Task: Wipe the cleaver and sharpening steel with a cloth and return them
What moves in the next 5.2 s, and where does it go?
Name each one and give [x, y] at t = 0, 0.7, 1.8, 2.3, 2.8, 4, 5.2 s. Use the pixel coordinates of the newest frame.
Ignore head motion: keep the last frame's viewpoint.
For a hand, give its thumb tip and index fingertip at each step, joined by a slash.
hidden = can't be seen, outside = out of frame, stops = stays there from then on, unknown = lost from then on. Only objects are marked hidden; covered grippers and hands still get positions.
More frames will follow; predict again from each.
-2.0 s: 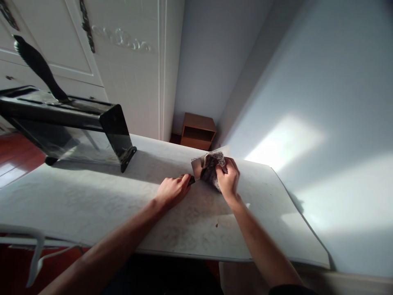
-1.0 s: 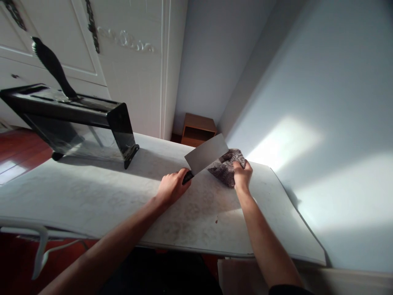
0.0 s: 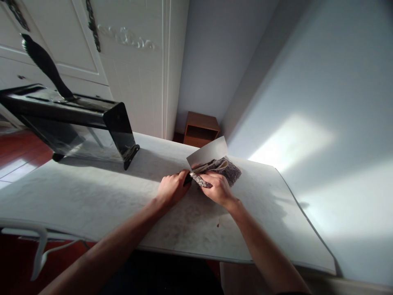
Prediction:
black-handled cleaver: [203, 157] [199, 148] [193, 139] [193, 142] [202, 142] [216, 144] [210, 144]
gray-brown fluffy cloth: [222, 171] [220, 169] [203, 175] [204, 173] hidden [193, 170] [187, 166]
left hand: [188, 182]/[187, 177] [192, 176]/[189, 171] [189, 165]/[191, 169] [193, 168]/[195, 164] [203, 178]/[204, 168] [206, 193]/[212, 179] [203, 188]/[204, 171]
right hand: [202, 182]/[195, 178] [202, 184]/[199, 180] [216, 163]/[198, 164] [189, 184]/[193, 169] unknown

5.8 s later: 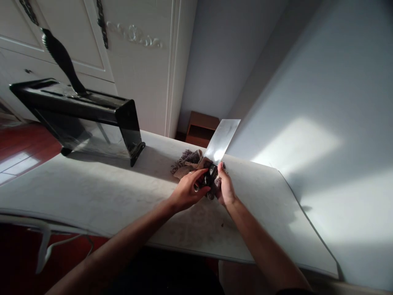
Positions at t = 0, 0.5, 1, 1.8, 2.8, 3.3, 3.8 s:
black-handled cleaver: [218, 148] [218, 150] [215, 150] [203, 145] [222, 149] [218, 145] [200, 151]
gray-brown fluffy cloth: [194, 166] [197, 167] [204, 172] [209, 173] [207, 173] [206, 175] [205, 177]
left hand: [209, 188]/[208, 170] [207, 190]/[207, 170] [201, 183]/[199, 172] [201, 174]/[196, 166] [207, 177]/[200, 173] [188, 160]/[187, 157] [151, 153]/[157, 151]
right hand: [220, 161]/[206, 165] [223, 161]/[205, 165] [211, 172]/[206, 167] [218, 164]/[211, 163] [210, 180]/[209, 177] [211, 176]/[211, 175] [212, 175]/[212, 173]

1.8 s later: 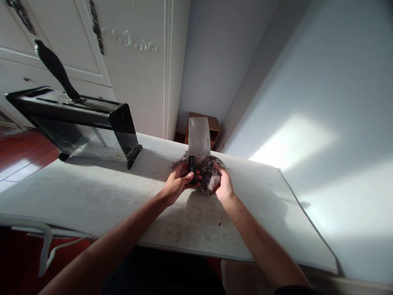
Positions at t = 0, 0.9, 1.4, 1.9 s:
black-handled cleaver: [198, 145] [216, 149] [212, 145] [193, 151]
left hand: [197, 174]/[192, 167] [202, 177]/[196, 173] [183, 161]/[183, 158] [144, 155]/[151, 153]
right hand: [214, 164]/[207, 163] [206, 179]/[205, 177] [207, 176]/[207, 175] [208, 174]/[209, 173]

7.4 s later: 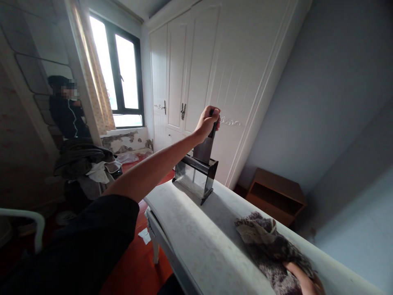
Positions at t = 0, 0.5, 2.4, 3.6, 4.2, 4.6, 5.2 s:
black-handled cleaver: [204, 145] [206, 152] [208, 161] [208, 157] stops
black-handled sharpening steel: hidden hidden [198, 139] [198, 141] [192, 108] [218, 146] [251, 213]
left hand: [218, 111]/[219, 112] [216, 121]/[217, 123] [213, 139]/[213, 144] [203, 130]/[198, 128] [204, 87]/[199, 85] [238, 117]/[231, 117] [256, 181]/[243, 174]

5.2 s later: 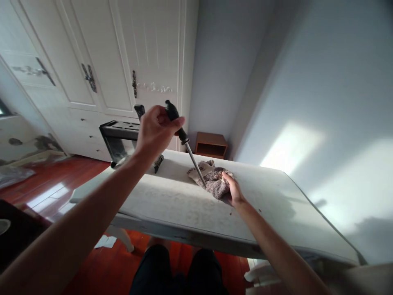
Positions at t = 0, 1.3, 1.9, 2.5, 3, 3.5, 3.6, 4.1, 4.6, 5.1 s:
gray-brown fluffy cloth: [211, 179] [224, 176] [223, 173] [223, 172] [229, 174] [232, 174] [233, 174] [234, 174] [234, 175] [231, 173]
black-handled sharpening steel: [187, 146] [228, 169] [231, 175] [226, 174] [221, 175] [217, 176] [216, 174] [209, 166] [205, 161] [211, 164]
left hand: [185, 120]/[174, 118] [215, 178]/[212, 176] [221, 181]/[218, 187] [224, 172]/[214, 184] [218, 178]/[209, 184] [205, 177]/[203, 179] [204, 177]/[200, 177] [197, 163]/[198, 163] [191, 157]/[194, 156] [199, 163]/[201, 160]
right hand: [222, 172]/[218, 173] [232, 171]/[230, 169] [236, 164]/[235, 164] [238, 159]/[234, 158] [247, 160]/[246, 161] [250, 164]/[249, 163] [250, 164]/[249, 164] [249, 164]/[248, 163] [253, 164]/[249, 165] [248, 159]/[240, 161]

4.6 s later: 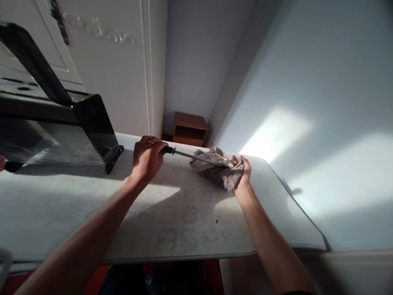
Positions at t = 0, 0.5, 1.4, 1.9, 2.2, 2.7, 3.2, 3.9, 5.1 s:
gray-brown fluffy cloth: [219, 169] [215, 169] [203, 171] [200, 172] [200, 170] [201, 172] [201, 171] [200, 172] [198, 168]
black-handled sharpening steel: [184, 154] [192, 158] [205, 161] [211, 158] [204, 153] [201, 148] [203, 151] [204, 155] [217, 169]
left hand: [164, 149]/[169, 147] [176, 157]/[178, 153] [190, 166]/[186, 165] [195, 167]/[190, 175] [192, 162]/[185, 177] [193, 162]/[183, 177] unknown
right hand: [240, 156]/[236, 157] [237, 151]/[227, 153] [218, 157]/[209, 157] [202, 173]/[203, 160] [200, 172]/[199, 164] [202, 170]/[198, 161] [208, 164]/[202, 163] [205, 168]/[199, 163] [201, 172]/[200, 167]

